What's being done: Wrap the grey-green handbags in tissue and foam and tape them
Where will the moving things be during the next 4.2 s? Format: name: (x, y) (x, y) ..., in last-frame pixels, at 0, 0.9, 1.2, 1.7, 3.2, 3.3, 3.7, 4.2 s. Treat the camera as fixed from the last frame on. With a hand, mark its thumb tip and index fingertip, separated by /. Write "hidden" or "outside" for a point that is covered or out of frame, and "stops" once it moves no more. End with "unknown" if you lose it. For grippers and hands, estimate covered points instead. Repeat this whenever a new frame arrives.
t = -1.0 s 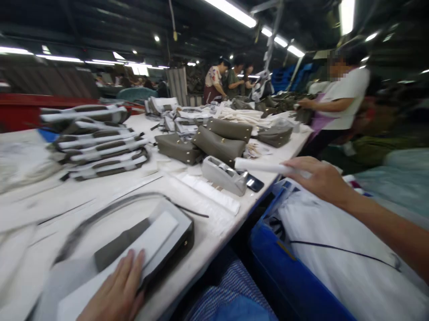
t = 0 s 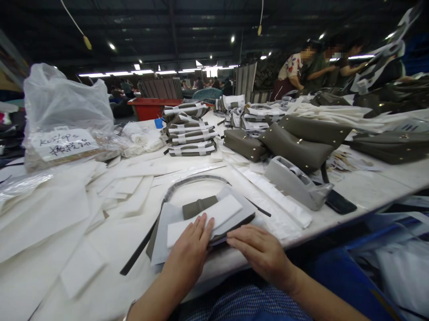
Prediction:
grey-green handbag with tissue and foam pad: (200, 223) (198, 230) (197, 229) (190, 226) (203, 221) (205, 222) (203, 228) (200, 228)
long white foam insert: (225, 239) hidden hidden (239, 223) hidden (241, 241) stops
translucent tissue strip: hidden hidden hidden hidden (237, 255) (237, 255) (218, 188) (212, 188)
left hand: (202, 243)/(212, 220) (213, 237)/(226, 218) (215, 237)/(225, 218) (208, 239)/(214, 217) (205, 233)/(217, 216) (210, 233)/(219, 218) (209, 243)/(216, 228) (203, 245)/(212, 230)
right hand: (239, 242)/(224, 235) (267, 237)/(263, 224) (258, 231)/(251, 217) (252, 228)/(242, 222) unknown

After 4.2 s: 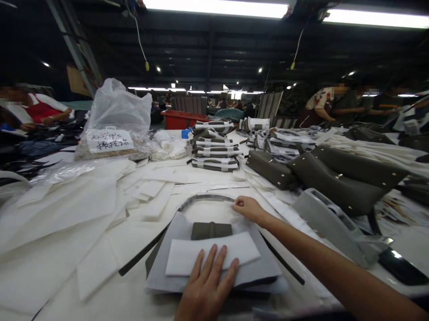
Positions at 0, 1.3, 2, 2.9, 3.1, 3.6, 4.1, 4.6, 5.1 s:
translucent tissue strip: (236, 210) (252, 286) (259, 296) (260, 285) (261, 285) (255, 277) (255, 277) (257, 285) (251, 259)
left hand: (225, 279)/(237, 262) (218, 276)/(244, 254) (219, 276)/(243, 253) (237, 274)/(247, 257) (236, 274)/(247, 257) (232, 272)/(246, 257) (227, 272)/(245, 255) stops
right hand: (232, 207)/(233, 207) (281, 315)/(278, 293) outside (234, 243)/(233, 236) (236, 241)/(236, 238) (237, 235)/(235, 236) (269, 287)/(250, 272) (282, 307)/(258, 299) outside/(263, 320)

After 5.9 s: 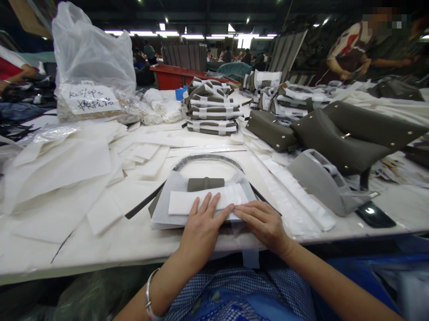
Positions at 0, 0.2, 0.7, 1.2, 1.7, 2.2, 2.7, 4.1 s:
translucent tissue strip: (238, 203) (240, 203) (241, 204) (256, 266) (249, 274) (240, 210) (236, 205) (237, 200)
left hand: (220, 223)/(233, 205) (233, 226)/(235, 205) (231, 218)/(240, 207) (230, 219)/(239, 207) (231, 218)/(239, 207) (231, 219)/(236, 211) (227, 215)/(231, 210) (224, 218)/(235, 207)
right hand: (245, 217)/(235, 212) (244, 218)/(235, 212) (255, 225)/(244, 217) (258, 255)/(242, 249) (256, 268)/(237, 263) (249, 208)/(233, 207) (230, 199)/(232, 200) (344, 165)/(350, 176)

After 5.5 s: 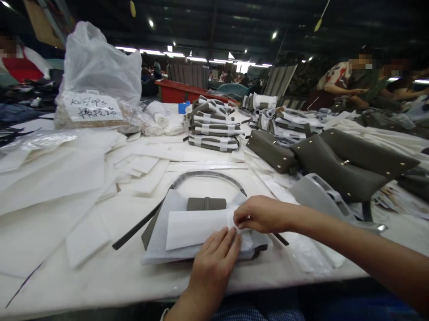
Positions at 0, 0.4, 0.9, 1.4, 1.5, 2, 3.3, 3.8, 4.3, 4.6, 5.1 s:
grey-green handbag with tissue and foam pad: (204, 229) (202, 228) (201, 229) (203, 227) (204, 227) (204, 228) (211, 218) (210, 214) (206, 205) stops
translucent tissue strip: (241, 232) (221, 217) (222, 219) (225, 216) (226, 215) (232, 218) (266, 191) stops
left hand: (235, 251)/(241, 238) (234, 250)/(239, 238) (232, 248)/(238, 237) (233, 248)/(239, 237) (233, 247)/(239, 236) (233, 247)/(239, 235) (189, 246)/(199, 226) (189, 248)/(195, 226) (183, 236)/(190, 222) (183, 235)/(188, 219) (183, 236)/(188, 219)
right hand: (243, 228)/(240, 231) (245, 228)/(240, 229) (234, 222)/(232, 224) (231, 216)/(230, 214) (231, 215)/(229, 212) (231, 215)/(222, 195) (263, 232)/(251, 226) (230, 252)/(232, 241) (267, 226)/(257, 217) (289, 227)/(283, 215) (287, 212)/(280, 210)

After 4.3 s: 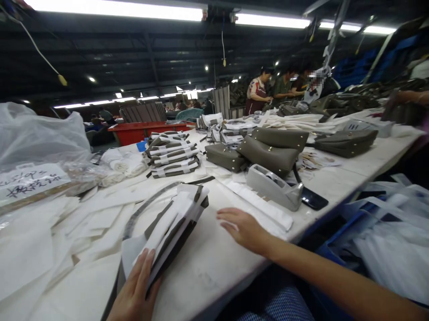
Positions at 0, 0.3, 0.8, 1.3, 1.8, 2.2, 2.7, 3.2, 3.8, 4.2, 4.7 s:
grey-green handbag with tissue and foam pad: (168, 230) (167, 230) (167, 230) (168, 228) (164, 224) (170, 213) (202, 229) (198, 240) (198, 237) (197, 235) (203, 231)
translucent tissue strip: hidden (258, 222) (253, 221) (252, 219) (229, 265) (204, 271) (188, 239) (177, 219) (162, 213) (154, 217) (198, 267)
left hand: (153, 272)/(150, 254) (154, 271)/(149, 252) (154, 272)/(150, 252) (154, 272)/(150, 252) (150, 265)/(141, 248) (153, 258)/(148, 242) (192, 268)/(200, 250) (197, 273)/(206, 255) (198, 269)/(206, 253) (196, 270)/(206, 252) (192, 275)/(191, 259)
right hand: (223, 224)/(215, 219) (250, 215)/(243, 207) (242, 203)/(238, 205) (239, 206)/(237, 208) (211, 239)/(210, 219) (176, 260)/(169, 238) (192, 305)/(184, 299) (172, 215)/(175, 210) (153, 214)/(159, 213) (160, 229)/(161, 231) (206, 272)/(192, 282)

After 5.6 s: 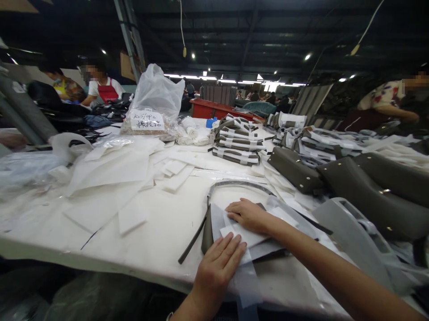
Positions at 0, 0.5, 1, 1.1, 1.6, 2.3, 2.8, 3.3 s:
grey-green handbag with tissue and foam pad: (251, 232) (258, 238) (262, 238) (262, 237) (266, 237) (261, 244) (264, 239) (264, 239)
right hand: (229, 215)/(227, 219) (236, 216)/(221, 205) (262, 236)/(250, 229) (274, 268)/(260, 258) (249, 311)/(240, 313) (257, 228)/(251, 219) (234, 222)/(231, 226) (263, 278)/(250, 263)

